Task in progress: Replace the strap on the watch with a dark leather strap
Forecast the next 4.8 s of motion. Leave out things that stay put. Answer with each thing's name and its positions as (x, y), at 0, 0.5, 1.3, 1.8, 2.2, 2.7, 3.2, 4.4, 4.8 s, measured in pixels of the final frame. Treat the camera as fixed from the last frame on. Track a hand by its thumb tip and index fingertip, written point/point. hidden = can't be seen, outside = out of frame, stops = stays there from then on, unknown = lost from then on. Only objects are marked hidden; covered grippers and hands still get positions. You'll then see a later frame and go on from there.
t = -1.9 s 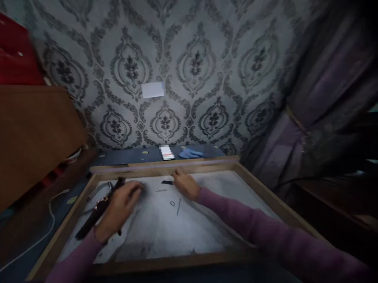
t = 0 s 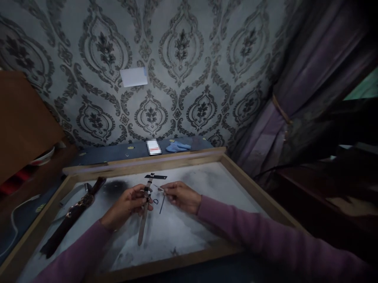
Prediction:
small silver wristwatch with dark strap: (147, 195) (153, 200) (149, 201) (149, 202) (148, 203) (149, 207) stops
left hand: (152, 199)/(151, 192) (159, 207)/(158, 210) (156, 208)/(155, 205) (153, 205)/(156, 200) (151, 207)/(154, 197) (152, 208)/(152, 205) (148, 204)/(150, 203) (151, 216)/(155, 209) (156, 215)/(155, 212)
right hand: (164, 192)/(158, 191) (157, 199)/(155, 196) (157, 194)/(160, 193) (157, 194)/(161, 192) (159, 186)/(160, 191) (154, 205)/(154, 207) (159, 208)/(161, 210) (158, 213)/(158, 214) (157, 211)/(160, 214)

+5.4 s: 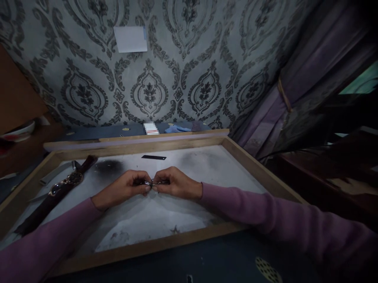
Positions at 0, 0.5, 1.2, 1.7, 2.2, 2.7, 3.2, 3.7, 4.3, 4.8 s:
thin metal pin tool: hidden hidden hidden hidden hidden hidden hidden (175, 168) (170, 169) (165, 170)
left hand: (152, 190)/(151, 190) (152, 189)/(148, 190) (146, 187)/(147, 188) (145, 191)/(148, 185) (146, 187)/(151, 179) (151, 180)/(149, 182) (151, 182)/(149, 181) (155, 187)/(154, 178) (156, 184)/(153, 177) (156, 180)/(152, 177)
right hand: (152, 189)/(155, 191) (155, 187)/(154, 191) (159, 186)/(152, 186) (161, 190)/(155, 185) (154, 192)/(154, 186) (156, 188)/(155, 187) (167, 181)/(166, 181) (171, 171)/(171, 167) (165, 175)/(160, 178) (161, 169)/(162, 172)

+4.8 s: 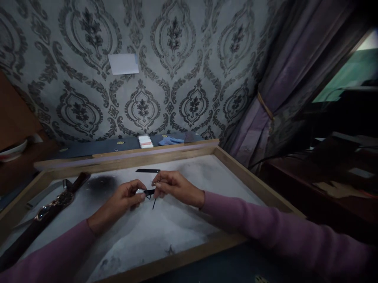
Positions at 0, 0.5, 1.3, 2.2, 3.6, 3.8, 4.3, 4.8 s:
thin metal pin tool: (157, 185) (160, 190) (158, 183) (155, 193) (149, 196) stops
left hand: (149, 195)/(146, 192) (150, 194)/(146, 192) (150, 196)/(149, 195) (150, 198)/(147, 198) (150, 201)/(147, 202) stops
right hand: (153, 184)/(154, 186) (151, 182)/(155, 183) (154, 175)/(158, 178) (154, 195)/(150, 199) (154, 198)/(151, 203) (154, 198)/(152, 204) (159, 198)/(156, 204) (152, 197)/(152, 203)

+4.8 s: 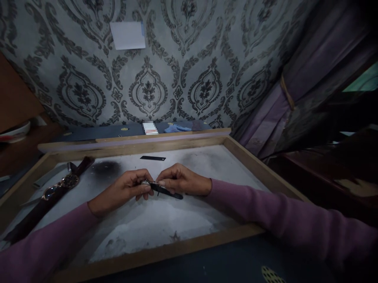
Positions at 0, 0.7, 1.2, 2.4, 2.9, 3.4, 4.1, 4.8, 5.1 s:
left hand: (155, 187)/(153, 190) (155, 182)/(151, 181) (155, 177)/(151, 178) (156, 180)/(151, 181) (156, 178)/(151, 180) (156, 180)/(151, 181) (158, 186)/(153, 188) (156, 188)/(154, 190) (157, 183)/(154, 183)
right hand: (158, 185)/(157, 190) (160, 181)/(156, 186) (160, 181)/(157, 188) (159, 182)/(158, 193) (156, 181)/(157, 190) (156, 183)/(158, 191) (161, 188)/(160, 199) (159, 187)/(164, 196) (161, 182)/(161, 192)

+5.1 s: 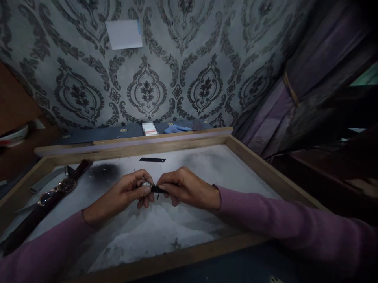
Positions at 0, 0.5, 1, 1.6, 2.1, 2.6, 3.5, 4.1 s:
small silver wristwatch with dark strap: (146, 186) (147, 183) (145, 182) (148, 183) (153, 184) (155, 191) (155, 206) (157, 205)
left hand: (155, 188)/(152, 188) (152, 186)/(151, 191) (152, 185)/(152, 185) (154, 188)/(157, 181) (157, 191)/(154, 187) (158, 196)/(157, 190) (150, 219)/(156, 207) (157, 212)/(154, 205)
right hand: (160, 186)/(160, 197) (160, 181)/(158, 188) (161, 183)/(157, 188) (161, 196)/(156, 197) (159, 198)/(155, 203) (167, 191)/(156, 192) (196, 198)/(190, 191) (188, 204)/(186, 195)

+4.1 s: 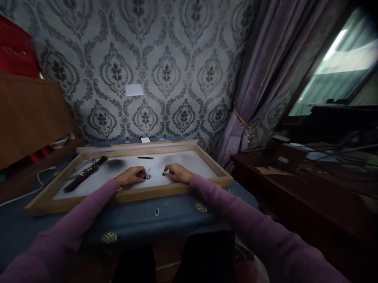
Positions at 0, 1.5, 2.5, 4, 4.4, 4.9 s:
right hand: (164, 175)/(165, 173) (170, 175)/(169, 176) (159, 175)/(158, 171) (159, 172)/(155, 172) stops

